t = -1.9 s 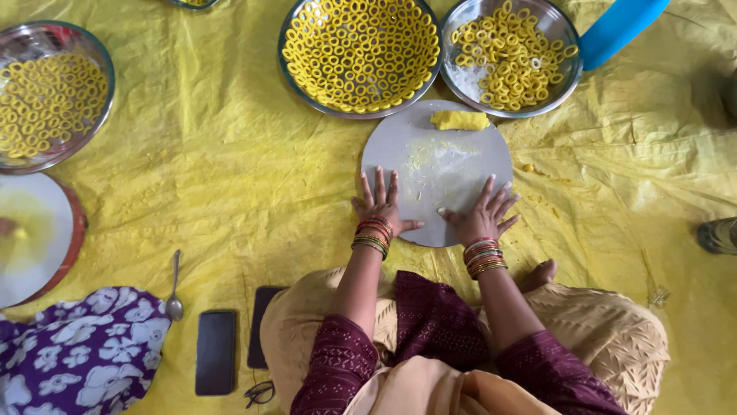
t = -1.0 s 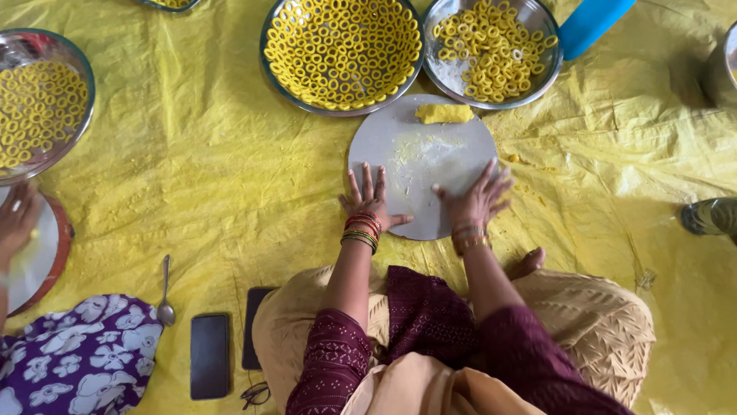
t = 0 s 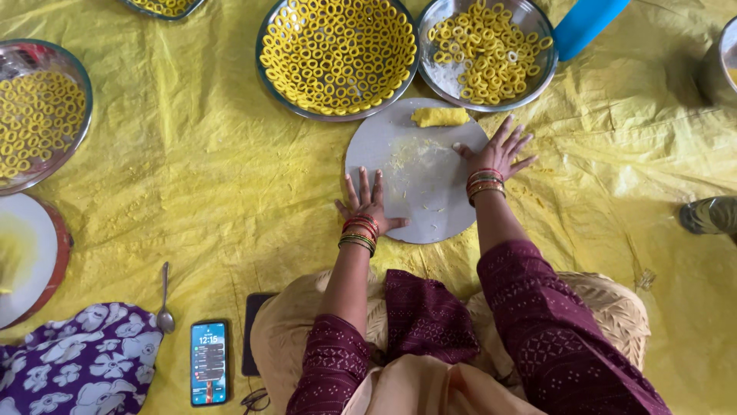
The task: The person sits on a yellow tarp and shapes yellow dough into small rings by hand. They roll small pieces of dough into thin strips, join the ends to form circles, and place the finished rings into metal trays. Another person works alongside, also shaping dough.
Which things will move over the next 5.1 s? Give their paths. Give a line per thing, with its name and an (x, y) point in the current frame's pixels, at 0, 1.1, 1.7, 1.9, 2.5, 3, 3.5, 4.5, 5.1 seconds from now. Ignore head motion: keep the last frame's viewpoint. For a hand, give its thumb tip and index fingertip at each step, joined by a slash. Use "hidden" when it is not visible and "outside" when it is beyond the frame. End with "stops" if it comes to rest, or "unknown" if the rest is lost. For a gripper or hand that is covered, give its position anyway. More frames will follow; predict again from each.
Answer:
left hand: (409, 227)/(377, 169) (412, 230)/(381, 173) (413, 230)/(380, 173) (414, 230)/(381, 173) (409, 241)/(387, 177) (410, 252)/(386, 184) (410, 241)/(385, 173) (416, 246)/(386, 172) (413, 246)/(385, 173)
right hand: (453, 150)/(513, 116) (436, 183)/(498, 152) (416, 192)/(476, 152) (406, 164)/(461, 119) (403, 215)/(402, 184) (354, 164)/(361, 117) (412, 200)/(413, 187) (414, 165)/(403, 162) (412, 170)/(402, 168)

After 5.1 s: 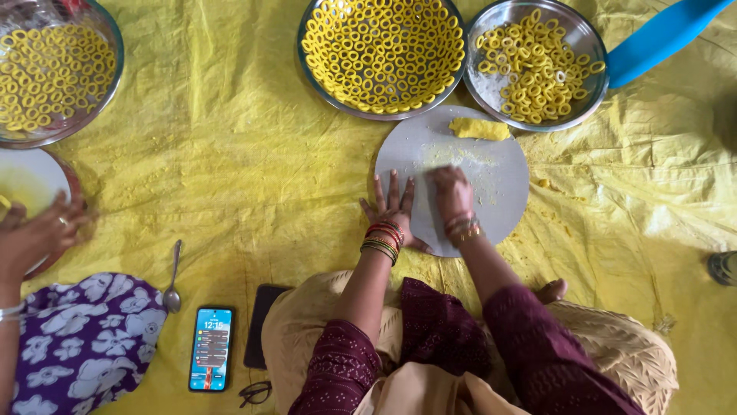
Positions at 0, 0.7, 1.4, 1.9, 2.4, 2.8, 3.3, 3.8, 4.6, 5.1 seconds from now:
right hand: (437, 177)/(427, 174) (436, 176)/(424, 172) (439, 169)/(430, 167) (428, 212)/(423, 211) (413, 170)/(408, 168) (432, 200)/(431, 205) (413, 187)/(415, 177) (435, 174)/(420, 171) (431, 183)/(425, 178) (440, 172)/(431, 144)

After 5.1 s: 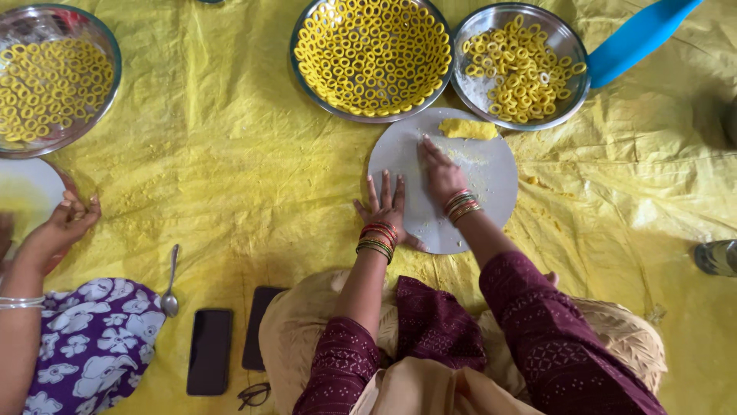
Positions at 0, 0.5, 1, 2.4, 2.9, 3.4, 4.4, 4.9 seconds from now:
left hand: (424, 253)/(399, 174) (423, 253)/(401, 179) (392, 228)/(403, 169) (422, 252)/(398, 172) (423, 251)/(399, 172) (425, 251)/(400, 172) (426, 208)/(395, 170) (417, 204)/(393, 174)
right hand: (432, 174)/(423, 147) (430, 195)/(428, 168) (413, 231)/(415, 203) (433, 164)/(457, 143) (467, 165)/(488, 144) (436, 180)/(446, 149) (420, 208)/(428, 172) (468, 160)/(515, 147)

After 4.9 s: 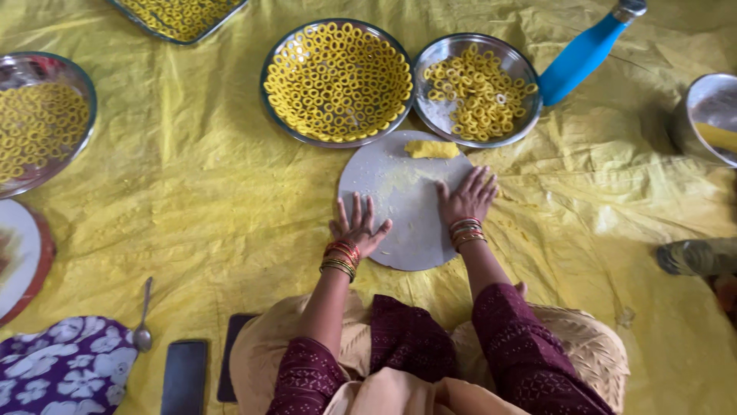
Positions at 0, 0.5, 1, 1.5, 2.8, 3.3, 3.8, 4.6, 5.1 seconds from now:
left hand: (393, 224)/(369, 196) (389, 215)/(363, 188) (392, 221)/(367, 193) (393, 226)/(369, 196) (388, 215)/(358, 189) (386, 211)/(357, 187) (396, 224)/(359, 187) (374, 190)/(345, 157) (432, 245)/(426, 205)
right hand: (439, 179)/(482, 164) (414, 199)/(411, 179) (373, 197)/(385, 164) (367, 181)/(387, 146) (440, 168)/(421, 162) (471, 170)/(429, 162) (445, 184)/(474, 170) (436, 188)/(461, 171) (438, 186)/(457, 168)

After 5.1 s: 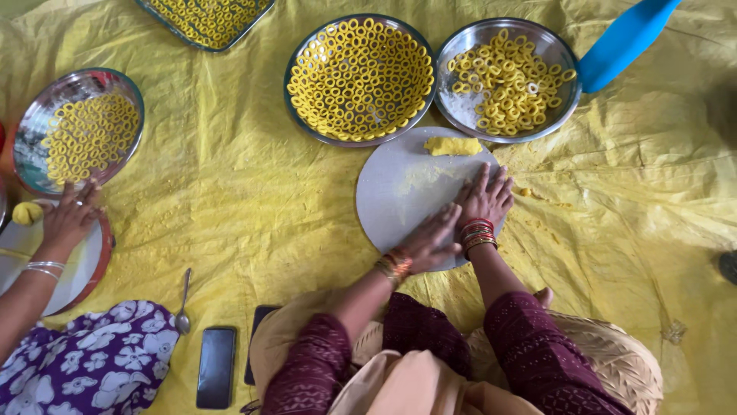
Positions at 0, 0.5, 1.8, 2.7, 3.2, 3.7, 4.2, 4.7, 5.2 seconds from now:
yellow dough log: (454, 146) (454, 146) (454, 146) (450, 146) (450, 186) (447, 200) (457, 173) (443, 197) (432, 192)
left hand: (459, 244)/(454, 202) (448, 212)/(431, 177) (491, 279)/(482, 270) (400, 191)/(373, 166) (404, 186)/(379, 162) (394, 183)/(383, 160) (393, 190)/(382, 167) (393, 183)/(384, 161) (387, 186)/(377, 162)
right hand: (468, 181)/(489, 162) (469, 176)/(489, 159) (460, 167)/(487, 145) (456, 99)/(509, 65) (430, 202)/(463, 166) (415, 211)/(437, 173) (427, 134)/(457, 105) (410, 205)/(426, 173) (440, 178)/(467, 155)

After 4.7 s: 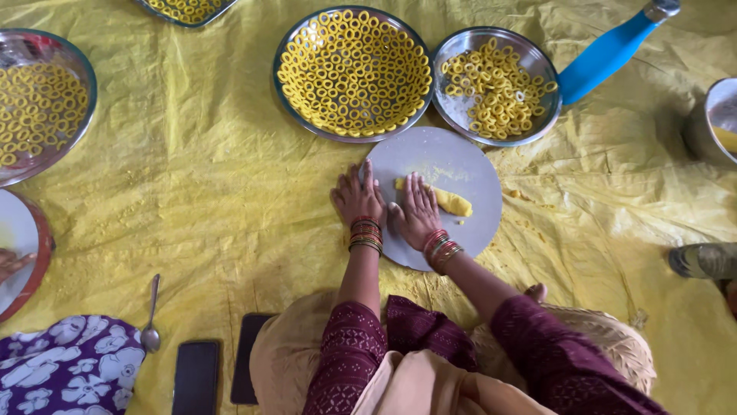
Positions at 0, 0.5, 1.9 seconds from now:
yellow dough log: (438, 197) (422, 193) (419, 203)
left hand: (376, 182)/(367, 160) (370, 185)/(361, 161) (407, 193)/(396, 167)
right hand: (393, 205)/(410, 174) (424, 179)/(448, 157) (438, 218)/(441, 193)

